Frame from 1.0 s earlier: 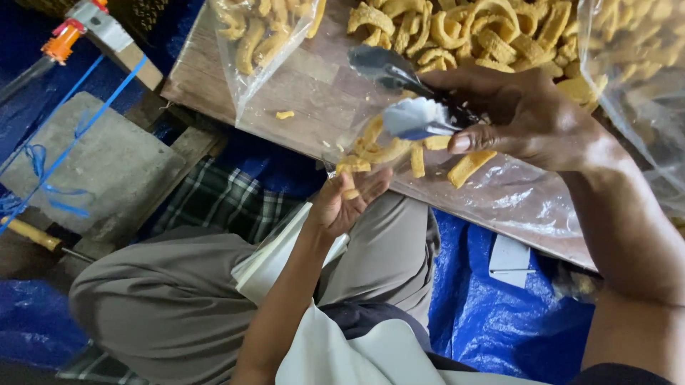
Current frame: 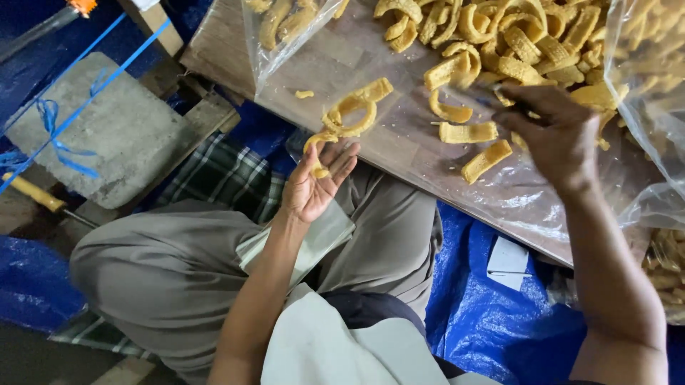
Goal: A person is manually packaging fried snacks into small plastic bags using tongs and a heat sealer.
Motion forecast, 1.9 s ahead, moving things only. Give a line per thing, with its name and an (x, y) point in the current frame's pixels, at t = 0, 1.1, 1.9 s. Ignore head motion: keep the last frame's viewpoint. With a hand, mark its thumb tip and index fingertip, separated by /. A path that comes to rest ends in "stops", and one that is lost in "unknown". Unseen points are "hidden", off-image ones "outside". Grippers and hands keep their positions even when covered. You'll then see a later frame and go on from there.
metal tongs: (487, 94) (407, 110) (374, 127)
small clear plastic bag with a few snacks: (348, 118) (334, 113) (316, 136)
left hand: (308, 150)/(328, 131) (291, 154)/(313, 130) (289, 160)/(297, 123)
right hand: (497, 112)/(504, 91) (385, 134)/(408, 95) (373, 113)/(368, 102)

